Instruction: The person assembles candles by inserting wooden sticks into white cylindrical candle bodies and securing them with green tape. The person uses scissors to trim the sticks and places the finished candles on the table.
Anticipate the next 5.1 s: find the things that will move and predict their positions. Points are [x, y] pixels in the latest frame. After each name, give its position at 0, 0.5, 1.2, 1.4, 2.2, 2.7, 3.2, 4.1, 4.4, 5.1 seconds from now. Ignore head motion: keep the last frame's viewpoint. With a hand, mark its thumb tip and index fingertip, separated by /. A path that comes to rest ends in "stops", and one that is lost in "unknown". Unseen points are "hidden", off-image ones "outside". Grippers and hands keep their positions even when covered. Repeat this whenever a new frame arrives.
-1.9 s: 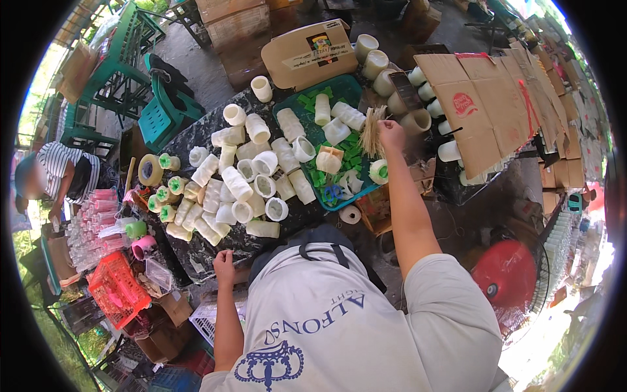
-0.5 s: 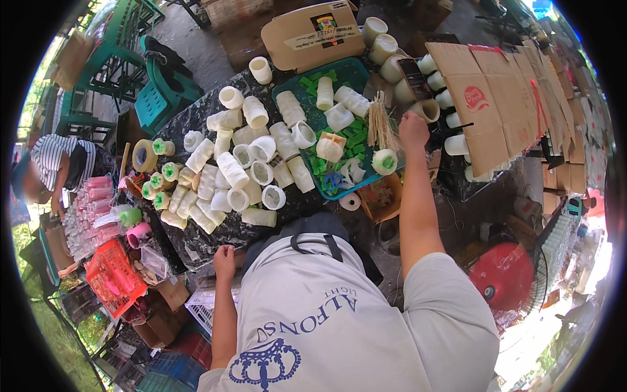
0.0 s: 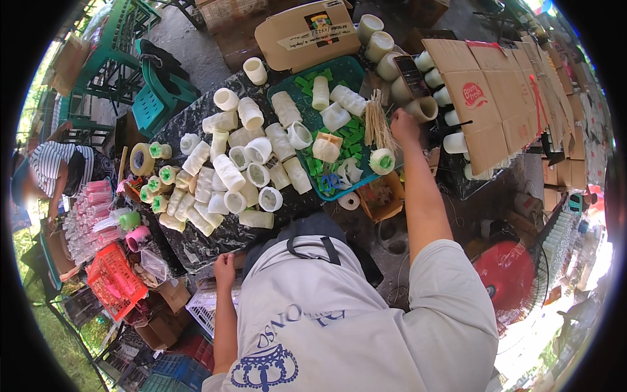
bundle of wooden sticks: [376, 122] [376, 121] [377, 118] [378, 116] [388, 111] [394, 114] [275, 181] [245, 191] [248, 188] [294, 170]
left hand: [230, 254]/[231, 256] [225, 252]/[226, 254] [230, 252]/[231, 254] [231, 253]/[231, 256] [225, 253]/[226, 256] [246, 220]/[247, 217] [283, 168]/[292, 165] [241, 172]/[242, 182] [248, 170]/[246, 179] [297, 157]/[302, 161]
right hand: [394, 117]/[396, 117] [376, 117]/[396, 117] [369, 130]/[389, 120] [374, 130]/[389, 119] [383, 118]/[388, 108] [385, 118]/[385, 116] [271, 197]/[280, 167] [395, 128]/[398, 126] [401, 124]/[403, 124] [308, 163]/[304, 162]

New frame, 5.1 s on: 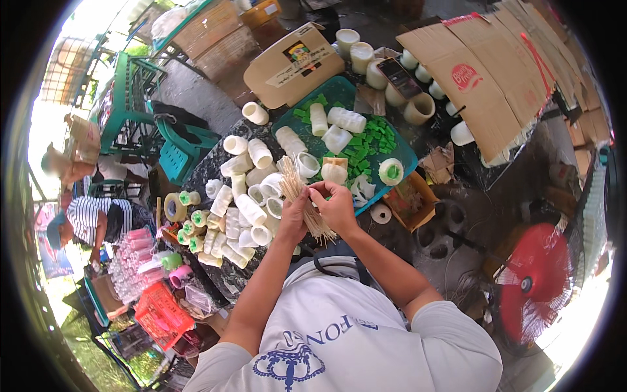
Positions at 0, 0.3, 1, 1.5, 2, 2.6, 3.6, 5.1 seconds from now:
bundle of wooden sticks: [303, 199] [284, 205] [258, 214] [249, 217] [245, 217] [244, 221] [249, 207] [298, 212]
left hand: [303, 187]/[310, 189] [286, 193]/[292, 196] [250, 200]/[254, 203] [243, 203]/[249, 207] [237, 206]/[246, 205] [229, 205]/[235, 210] [243, 195]/[244, 191] [282, 222]/[287, 206]
right hand: [313, 191]/[311, 191] [300, 208]/[296, 200] [308, 199]/[296, 204] [282, 222]/[284, 218] [290, 224]/[291, 223] [295, 198]/[292, 185] [306, 189]/[288, 179] [288, 186]/[289, 203]

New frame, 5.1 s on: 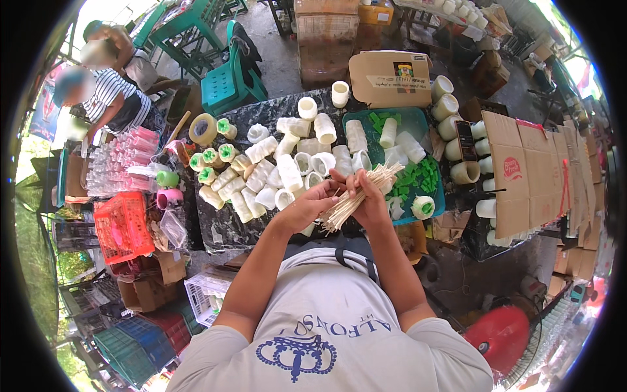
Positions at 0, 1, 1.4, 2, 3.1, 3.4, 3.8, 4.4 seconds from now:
bundle of wooden sticks: [359, 197] [367, 195] [364, 199] [339, 193] [341, 195] [342, 196] [332, 189] [312, 212]
left hand: [339, 198]/[346, 187] [319, 178]/[320, 184] [294, 165]/[303, 172] [306, 172]/[334, 167] [291, 185]/[325, 177] [298, 187]/[330, 180] [288, 181]/[316, 173] [312, 176]/[320, 190]
right hand: [364, 171]/[358, 185] [384, 170]/[376, 183] [354, 177]/[354, 185] [319, 190]/[320, 192] [315, 186]/[325, 188] [310, 195]/[319, 195] [307, 196]/[308, 196] [299, 227]/[304, 224]

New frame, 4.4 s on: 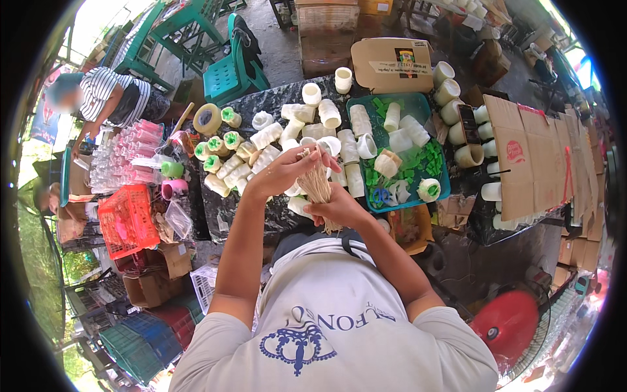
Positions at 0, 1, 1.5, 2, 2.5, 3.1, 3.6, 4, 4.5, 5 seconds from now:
bundle of wooden sticks: [319, 191] [332, 174] [329, 177] [328, 164] [296, 170] [272, 166] [268, 166] [268, 171] [271, 176] [265, 175]
left hand: [319, 153]/[327, 167] [292, 159]/[303, 161] [294, 157]/[316, 151] [323, 162]/[324, 153] [295, 150]/[302, 161] [273, 147]/[280, 159] [270, 148]/[278, 166] [258, 149]/[266, 162] [267, 155]/[270, 169] [260, 153]/[263, 169]
right hand: [306, 208]/[311, 205] [315, 173]/[316, 177] [316, 175]/[314, 174] [318, 163]/[318, 155] [356, 142]/[341, 136] [319, 183]/[316, 175] [315, 182]/[318, 179] [307, 187]/[307, 174] [314, 195]/[313, 188] [309, 188]/[307, 198]

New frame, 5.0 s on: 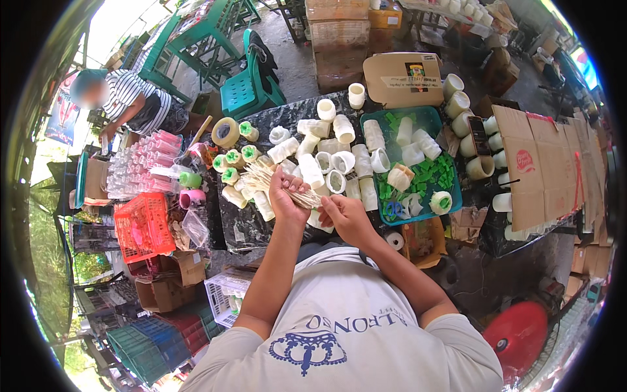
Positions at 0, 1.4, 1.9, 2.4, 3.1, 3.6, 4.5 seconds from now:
bundle of wooden sticks: [282, 187] [301, 187] [286, 188] [298, 190] [310, 191] [303, 176] [315, 184]
left hand: [278, 167]/[280, 181] [311, 176]/[317, 176] [282, 170]/[289, 182] [312, 174]/[318, 188] [323, 219]/[322, 206] [310, 210]/[311, 201] [315, 208]/[316, 205]
right hand: [324, 200]/[322, 210] [324, 196]/[331, 202] [335, 202]/[338, 206] [362, 171]/[330, 170] [287, 198]/[288, 203] [282, 178]/[285, 183] [302, 177]/[310, 175]

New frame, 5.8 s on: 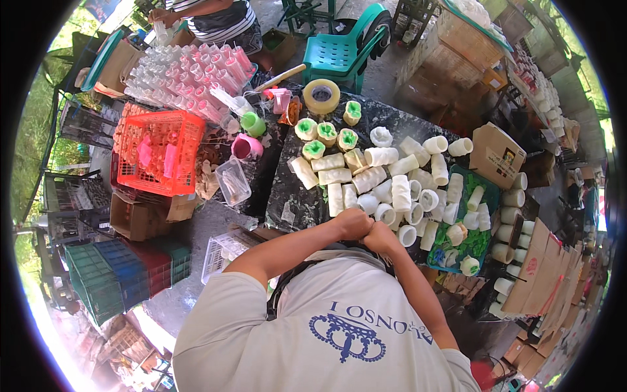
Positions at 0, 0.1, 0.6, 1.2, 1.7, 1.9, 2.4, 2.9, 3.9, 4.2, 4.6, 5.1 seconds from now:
bundle of wooden sticks: hidden hidden [385, 237] [410, 244] [411, 247] [412, 243] [409, 248] [406, 245] [350, 219] [349, 215] [352, 210] [358, 211]
green plastic cup: [253, 123] [253, 123] [253, 123] [253, 123] [254, 125] [257, 129] [247, 116] [240, 107] [319, 211] [324, 212] [327, 211] [332, 209]
left hand: [365, 229]/[362, 228] [368, 227]/[364, 225] [324, 185]/[320, 159] [258, 125]/[235, 125] [260, 126]/[237, 127] [260, 124]/[238, 126] [233, 108]/[218, 119] [229, 102]/[230, 105] [323, 221]/[317, 200] [326, 223]/[320, 201] [332, 224]/[326, 199] [336, 222]/[331, 198]
right hand: [364, 240]/[367, 239] [360, 240]/[364, 240] [372, 237]/[378, 237] [397, 240]/[401, 242] [400, 243]/[403, 246] [400, 240]/[404, 244] [396, 244]/[402, 248] [394, 243]/[399, 246] [346, 226]/[351, 222] [344, 221]/[347, 216] [341, 223]/[346, 214] [342, 223]/[348, 198]

